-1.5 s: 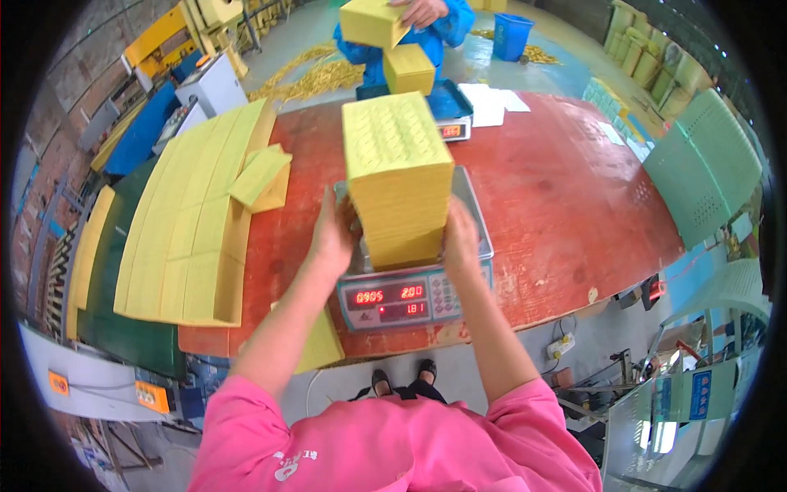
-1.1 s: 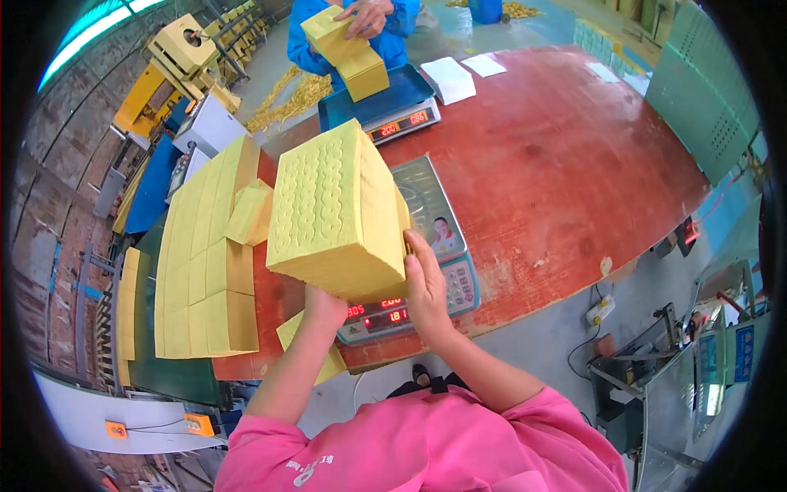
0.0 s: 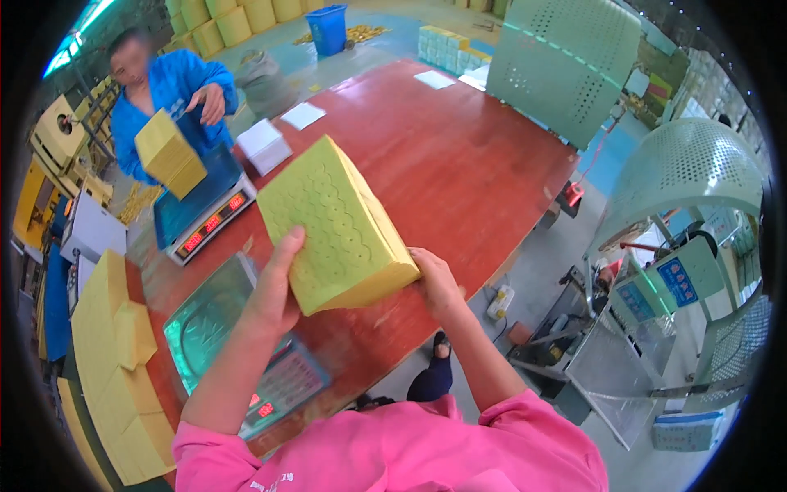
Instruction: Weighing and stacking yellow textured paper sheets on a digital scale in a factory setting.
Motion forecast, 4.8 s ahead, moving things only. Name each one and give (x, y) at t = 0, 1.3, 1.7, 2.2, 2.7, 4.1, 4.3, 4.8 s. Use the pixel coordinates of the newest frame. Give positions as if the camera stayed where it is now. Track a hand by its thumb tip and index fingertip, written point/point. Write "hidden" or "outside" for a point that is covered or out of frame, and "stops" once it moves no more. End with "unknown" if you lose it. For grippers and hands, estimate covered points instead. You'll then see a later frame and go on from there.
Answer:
tall stack of yellow paper: (334, 228) (483, 69) stops
short stack of yellow paper: (221, 452) (221, 452) (221, 452) (229, 442) (254, 453) (347, 346) (397, 293) (389, 297)
left hand: (295, 231)/(318, 225) (475, 55)/(465, 72) (361, 257)/(379, 263) (230, 475)/(239, 478) (257, 491)/(264, 482) (259, 437)/(242, 397) (195, 430)/(196, 415) (125, 356)/(122, 349)
right hand: (414, 253)/(399, 254) (487, 108)/(495, 98) (510, 120)/(511, 113) (342, 337)/(332, 340) (268, 461)/(270, 455) (368, 351)/(359, 328) (418, 287)/(417, 272) (171, 365)/(171, 352)

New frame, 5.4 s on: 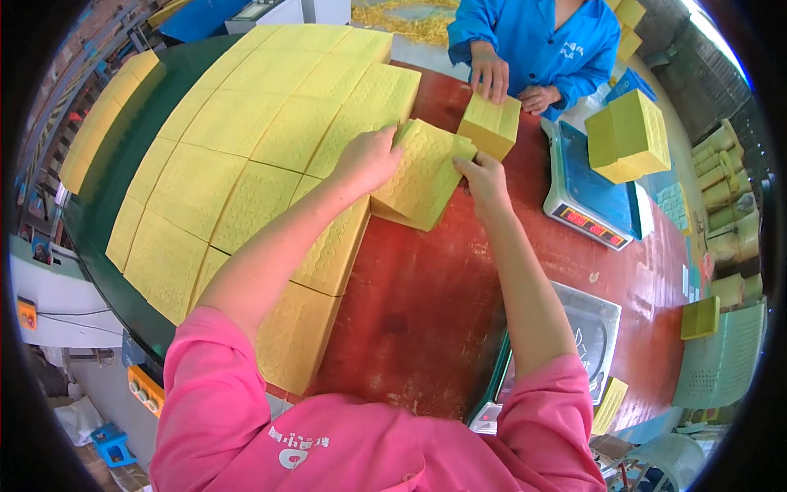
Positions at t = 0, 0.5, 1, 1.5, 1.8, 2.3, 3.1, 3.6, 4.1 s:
medium stack of yellow paper: (416, 182) (439, 193) (479, 221) (491, 221) (500, 213) (497, 220) (487, 201) (488, 207) (488, 210)
thin sheaf of yellow paper: (421, 166) (446, 182) (491, 210) (499, 210) (507, 205) (526, 206) (646, 302) (633, 300) (629, 284)
left hand: (404, 157)/(396, 139) (427, 178)/(421, 163) (474, 204)/(471, 190) (485, 213)/(474, 209) (491, 214)/(472, 186) (498, 210)/(476, 183) (470, 212)/(467, 201) (488, 223)/(466, 206) (491, 231)/(469, 215)
right hand: (459, 162)/(458, 162) (461, 156)/(464, 149) (509, 192)/(523, 183) (512, 202)/(537, 185) (527, 198)/(537, 189) (559, 197)/(562, 184) (662, 311)/(661, 289) (650, 306)/(647, 288) (648, 283)/(643, 265)

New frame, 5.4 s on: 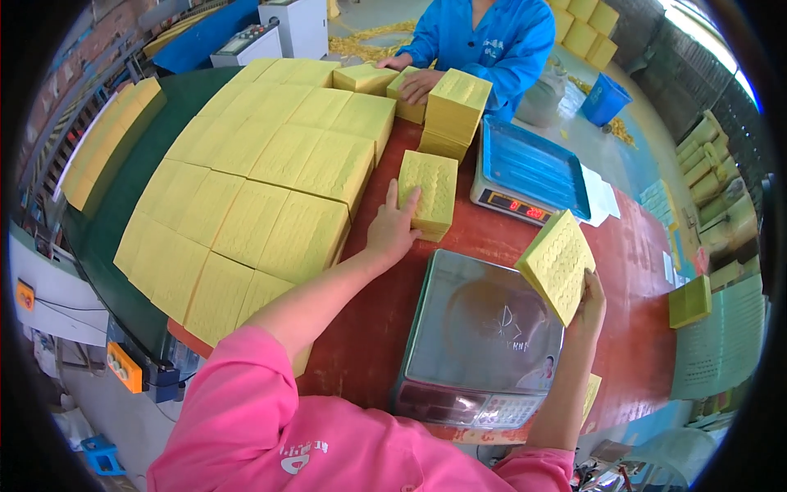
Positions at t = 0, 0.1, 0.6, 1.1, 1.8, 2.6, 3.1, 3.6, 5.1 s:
thin sheaf of yellow paper: (557, 264) (552, 255) (538, 249) (536, 241) stops
thick stack of yellow paper: (268, 305) (268, 305) (268, 305) (297, 328) (316, 397) (520, 326) (505, 339) (506, 365) (506, 365)
thick stack of yellow paper: (307, 236) (307, 236) (307, 236) (307, 236) (307, 236) (307, 236) (315, 244) (313, 385) (556, 319)
left hand: (417, 236)/(417, 190) (419, 234)/(420, 188) (316, 246)/(308, 209) (295, 329)/(288, 297) (290, 404)/(289, 372) (465, 334)/(482, 334) (338, 260)/(309, 216) (283, 403)/(279, 374) (544, 315)/(516, 278)
right hand: (587, 273)/(581, 258) (584, 266)/(578, 253) (567, 258)/(565, 247) (451, 375)/(445, 359) (340, 449)/(337, 420) (541, 357)/(547, 330) (496, 394)/(507, 369) (339, 387)/(349, 356) (587, 307)/(564, 300)

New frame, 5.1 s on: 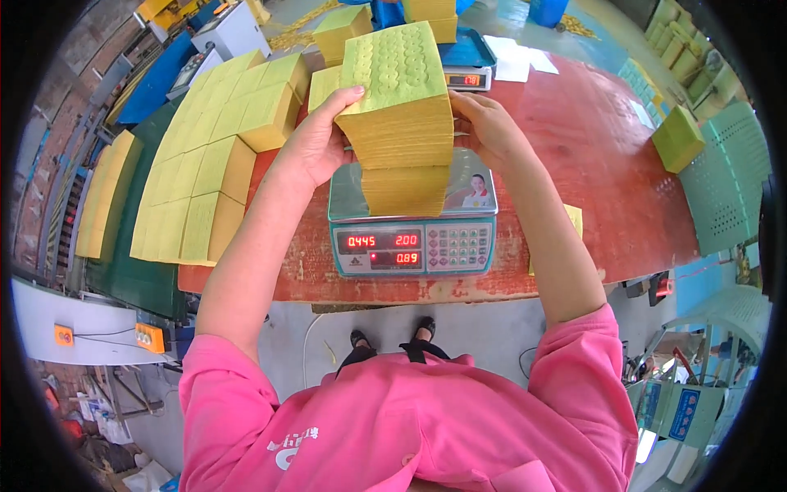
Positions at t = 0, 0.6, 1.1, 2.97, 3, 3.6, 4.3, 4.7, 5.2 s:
thick stack of yellow paper: (396, 98) (394, 106) (398, 107) (376, 100) stops
left hand: (357, 87)/(367, 95) (363, 99)/(366, 107) (365, 110)/(377, 105) (297, 180)/(322, 172) (311, 186)/(335, 178) (558, 281)/(560, 273) (551, 276)/(552, 270) (553, 271)/(554, 268) (523, 256)/(523, 243)
right hand: (448, 91)/(432, 100) (449, 111)/(438, 112) (447, 102)/(427, 107) (464, 238)/(445, 237) (463, 243)/(444, 243) (526, 317)/(514, 316) (542, 323)/(533, 322) (567, 303)/(554, 304) (580, 280)/(579, 262)

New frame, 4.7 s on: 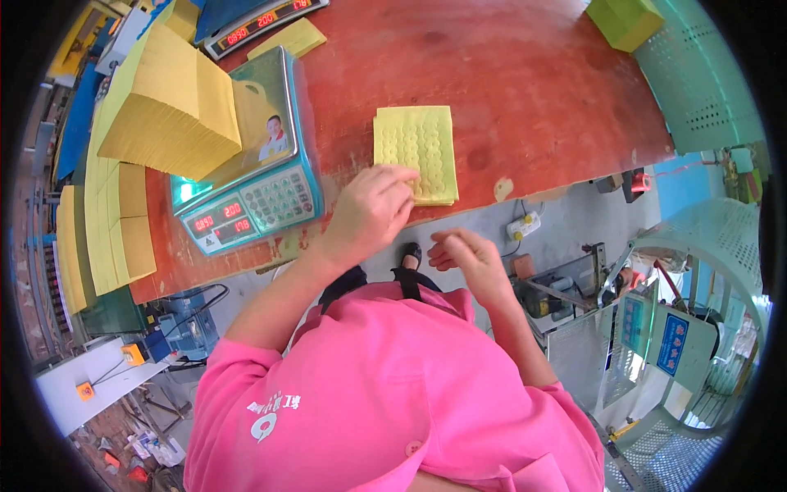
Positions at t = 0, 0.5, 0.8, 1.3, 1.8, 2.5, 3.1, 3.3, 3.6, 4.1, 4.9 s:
few embossed yellow sheets: (414, 150) (339, 191) (116, 73) (135, 73) (138, 80) (134, 82) (119, 96) (119, 96) (119, 96) hidden hidden
embossed yellow sheet: hidden hidden hidden hidden hidden hidden hidden hidden hidden (159, 67) (431, 168)
left hand: (407, 205)/(406, 202) (293, 220)/(307, 197) (92, 126)/(105, 139) (111, 98)/(114, 110) (117, 106)/(122, 114) (110, 109)/(116, 119) (75, 133)/(108, 122) (82, 121)/(93, 123) (106, 78)/(103, 70) (139, 76)/(135, 63) (87, 218)/(86, 201)
right hand: (447, 241)/(434, 241) (395, 232)/(385, 207) (153, 68)/(156, 54) (146, 58)/(160, 29) (153, 60)/(162, 36) (160, 51)/(171, 45) (270, 156)/(260, 159) (282, 159)/(270, 161) (241, 113)/(236, 122) (164, 26)/(177, 21) (462, 129)/(464, 133)

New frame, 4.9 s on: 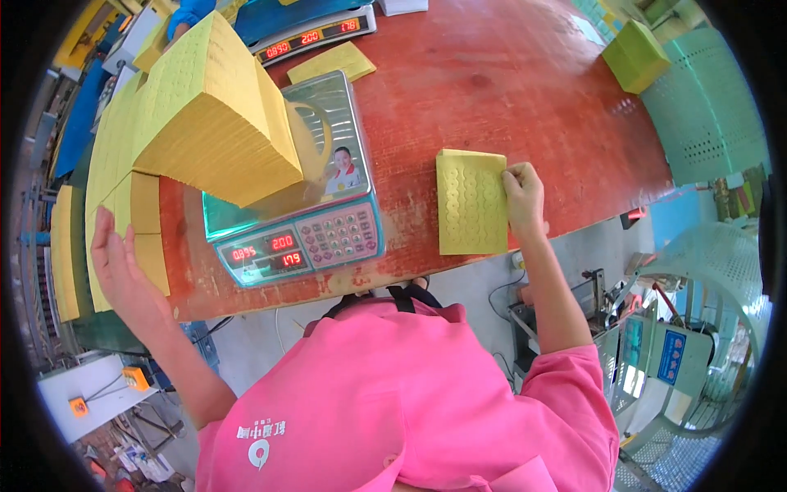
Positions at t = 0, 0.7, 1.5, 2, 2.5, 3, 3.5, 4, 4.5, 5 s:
embossed yellow sheet: (473, 204) (475, 191) (488, 190) stops
few embossed yellow sheets: hidden (103, 169) (146, 134) (136, 150) (211, 295) (145, 244) (170, 64) (184, 72) (182, 79) hidden
left hand: (106, 234)/(103, 212) (128, 245)/(119, 235) (153, 155)/(151, 151) (135, 178)/(135, 169) (225, 324)/(215, 310) (150, 269)/(159, 272) (141, 88)/(143, 110) (152, 92)/(156, 116) (118, 204)/(139, 210) (148, 279)/(167, 282)
right hand: (507, 170)/(508, 173) (474, 181)/(470, 173) (314, 308)/(314, 302) (271, 297)/(277, 291) (238, 298)/(238, 293) (202, 248)/(192, 232) (204, 43)/(215, 15) (226, 47)/(235, 29) (325, 123)/(317, 113) (357, 166)/(346, 162)

